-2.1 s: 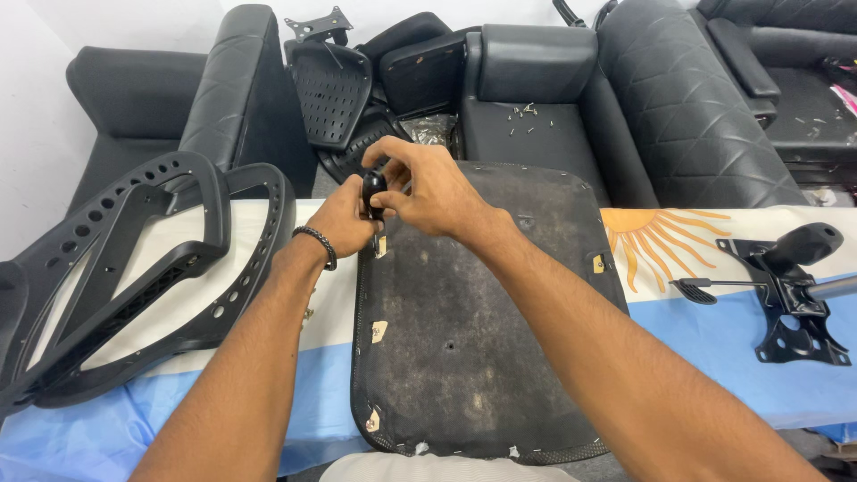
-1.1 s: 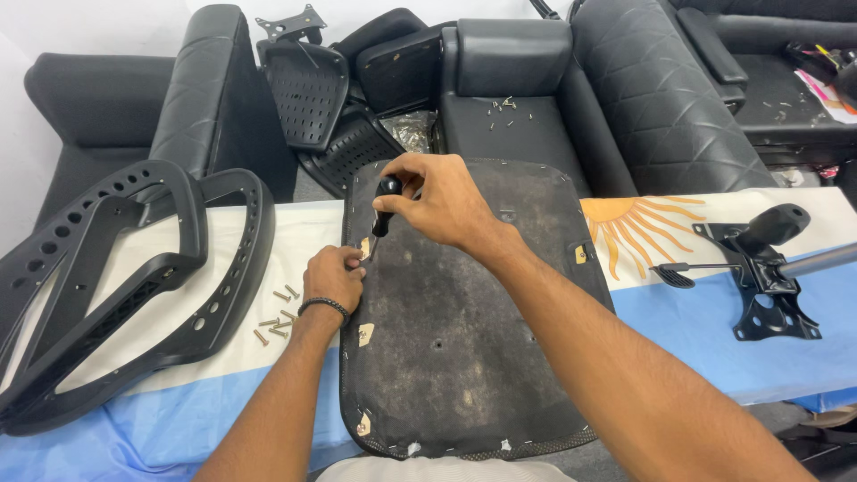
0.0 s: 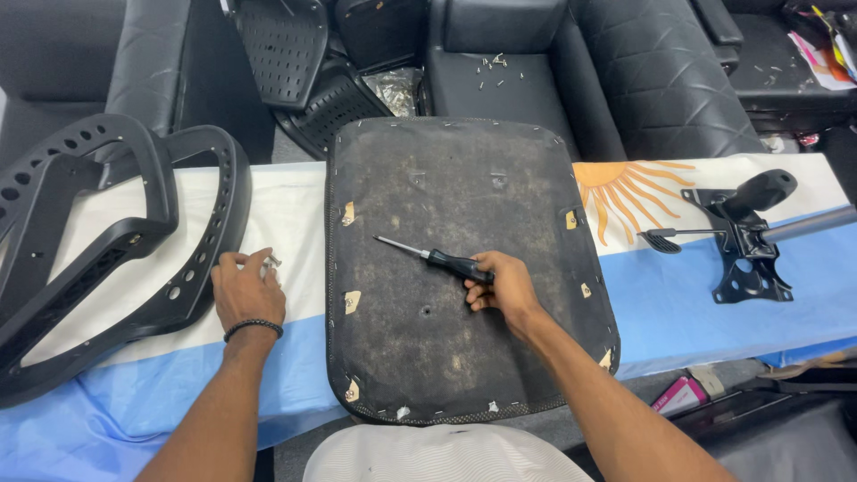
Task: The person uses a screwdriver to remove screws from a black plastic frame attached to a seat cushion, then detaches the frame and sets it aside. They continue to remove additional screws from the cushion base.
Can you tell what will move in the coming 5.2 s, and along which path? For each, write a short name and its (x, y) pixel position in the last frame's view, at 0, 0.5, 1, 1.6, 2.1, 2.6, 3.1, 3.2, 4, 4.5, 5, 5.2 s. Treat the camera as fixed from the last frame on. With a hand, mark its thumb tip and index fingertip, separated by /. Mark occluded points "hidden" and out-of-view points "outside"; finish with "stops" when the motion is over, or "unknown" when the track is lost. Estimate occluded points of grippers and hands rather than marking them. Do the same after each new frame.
black-handled screwdriver: (437, 258) (437, 256) (432, 260) (422, 278) (395, 282) (396, 282) (395, 275) (391, 275) (367, 278) (370, 275) (468, 281) (487, 311)
metal screw: (272, 261) hidden hidden hidden (295, 263) stops
left hand: (271, 275)/(271, 256) (282, 268)/(283, 261) (289, 267)/(292, 262) (307, 274)/(307, 267) (348, 299)/(333, 298) (358, 299)/(338, 296) (361, 300)/(345, 296) (362, 303)/(349, 295) (397, 308)/(358, 295) (392, 298)/(356, 288) (369, 298)/(350, 298) (364, 303)/(334, 293)
right hand: (483, 263)/(468, 265) (462, 269)/(465, 267) (453, 278)/(461, 273) (451, 298)/(448, 272) (425, 292)/(416, 270) (426, 289)/(414, 269) (422, 283)/(408, 263) (419, 280)/(404, 261) (397, 272)/(406, 267) (386, 272)/(403, 266) (484, 295)/(485, 294) (510, 335)/(512, 315)

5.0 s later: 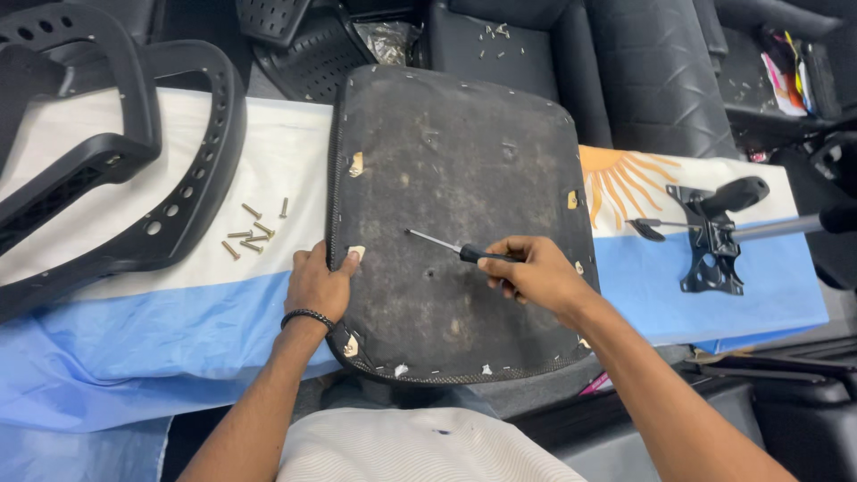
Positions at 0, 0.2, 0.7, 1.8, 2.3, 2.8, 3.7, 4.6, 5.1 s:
black-handled screwdriver: (466, 252) (476, 284) (480, 284) (475, 291) (476, 292) (547, 271) (579, 259) (641, 218) (643, 204)
metal screw: (284, 208) (284, 208) (284, 208) (252, 202) (385, 218) (524, 234) (539, 201) stops
left hand: (355, 257)/(332, 256) (349, 262)/(316, 248) (361, 302)/(335, 261) (251, 211)/(238, 204) (268, 181)/(269, 177) (521, 210)/(513, 216) (533, 191)/(528, 192) (532, 191)/(533, 182) (535, 203)/(535, 192)
right hand: (481, 267)/(480, 267) (496, 310)/(499, 292) (504, 304)/(504, 279) (503, 300)/(503, 284) (505, 300)/(504, 284) (560, 292)/(556, 283) (589, 278)/(586, 274) (646, 228)/(669, 215) (647, 211)/(676, 198)

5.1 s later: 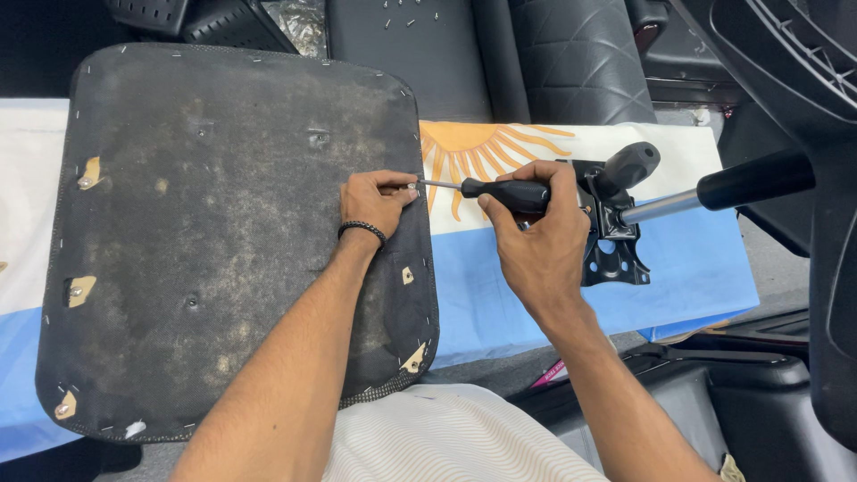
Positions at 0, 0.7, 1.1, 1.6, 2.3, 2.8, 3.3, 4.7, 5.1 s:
black-handled screwdriver: (479, 189) (464, 183) (457, 165) (444, 149) (446, 133) (452, 129) (448, 126) (452, 137) (451, 135)
left hand: (412, 193)/(413, 179) (411, 192)/(413, 178) (410, 190)/(415, 179) (411, 191)/(418, 178) (419, 186)/(419, 181) (427, 182)/(424, 180) (424, 177)/(425, 175) (420, 186)/(417, 184) (414, 191)/(414, 181)
right hand: (486, 198)/(521, 177) (468, 188)/(500, 164) (470, 174)/(497, 136) (446, 129)/(454, 97) (432, 130)/(443, 81) (448, 126)/(443, 64) (421, 131)/(437, 92) (430, 146)/(444, 105) (429, 150)/(437, 106)

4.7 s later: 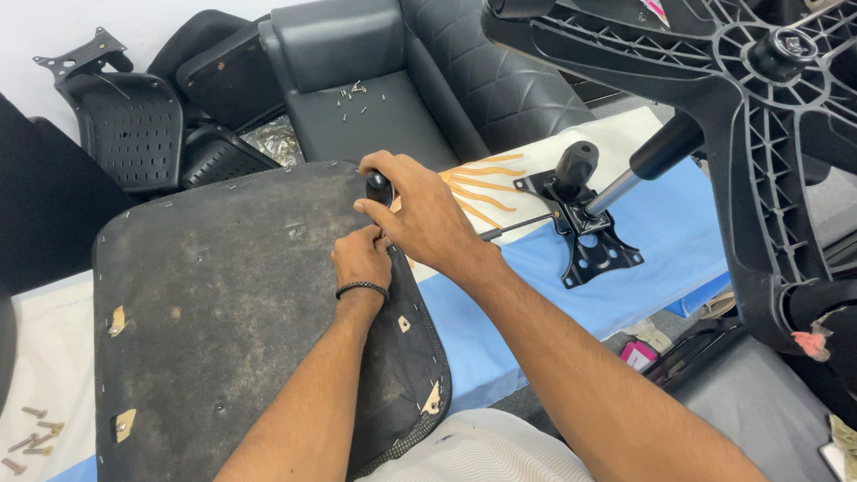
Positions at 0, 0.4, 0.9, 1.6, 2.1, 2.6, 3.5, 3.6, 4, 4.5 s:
left hand: (386, 238)/(384, 238) (383, 244)/(380, 235) (384, 234)/(382, 233) (399, 237)/(382, 214) (377, 251)/(378, 246) (392, 240)/(387, 235) (381, 242)/(381, 243) (381, 244)/(380, 244) (386, 239)/(384, 239) (388, 236)/(384, 233)
right hand: (364, 207)/(365, 172) (363, 211)/(357, 175) (376, 208)/(356, 166) (385, 213)/(360, 178) (369, 206)/(334, 163) (374, 203)/(391, 170) (374, 207)/(352, 164) (371, 210)/(351, 166) (365, 204)/(372, 175) (363, 206)/(364, 173)

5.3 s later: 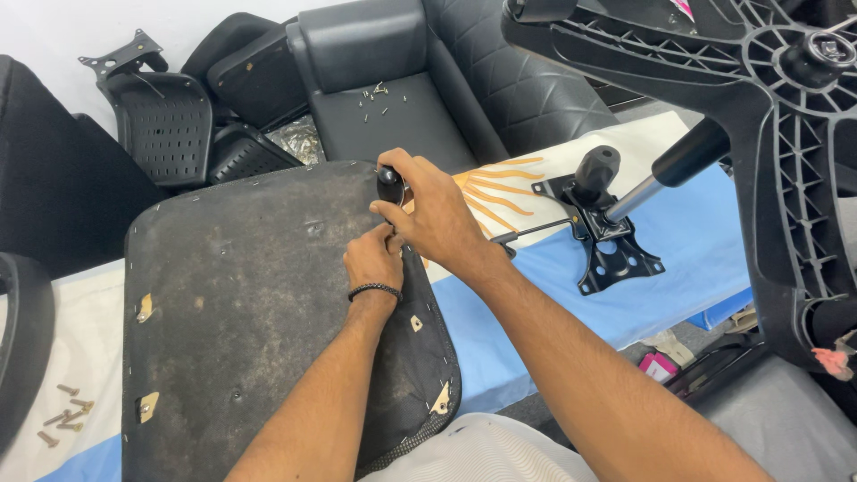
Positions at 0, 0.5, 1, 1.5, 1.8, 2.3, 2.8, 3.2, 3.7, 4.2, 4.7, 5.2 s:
left hand: (397, 240)/(394, 234) (396, 239)/(393, 233) (397, 238)/(391, 237) (394, 237)/(394, 237) (408, 235)/(402, 221) (396, 231)/(394, 217) (396, 223)/(398, 210) (395, 215)/(395, 200) (396, 209)/(396, 198) (393, 210)/(393, 195) (396, 214)/(391, 197) (393, 212)/(390, 188)
right hand: (376, 210)/(380, 174) (376, 211)/(369, 172) (377, 210)/(361, 161) (378, 213)/(354, 173) (369, 208)/(382, 181) (376, 210)/(368, 179) (374, 203)/(365, 176) (386, 199)/(365, 163) (377, 194)/(376, 152) (379, 196)/(375, 160) (375, 199)/(383, 163) (374, 197)/(387, 162)

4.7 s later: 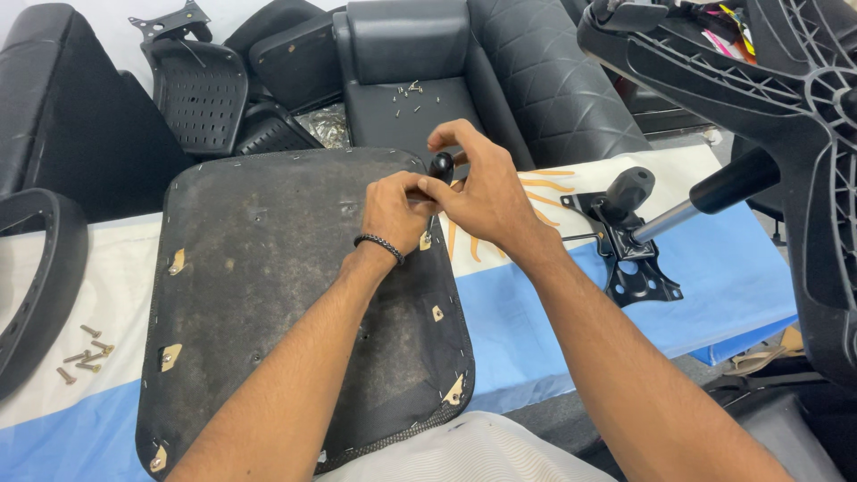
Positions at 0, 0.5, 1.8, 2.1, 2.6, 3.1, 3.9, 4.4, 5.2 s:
left hand: (436, 204)/(433, 187) (433, 202)/(434, 178) (440, 198)/(432, 168) (443, 198)/(431, 176) (439, 195)/(430, 171) (446, 198)/(431, 168) (444, 195)/(433, 164) (440, 192)/(431, 161) (449, 188)/(428, 160)

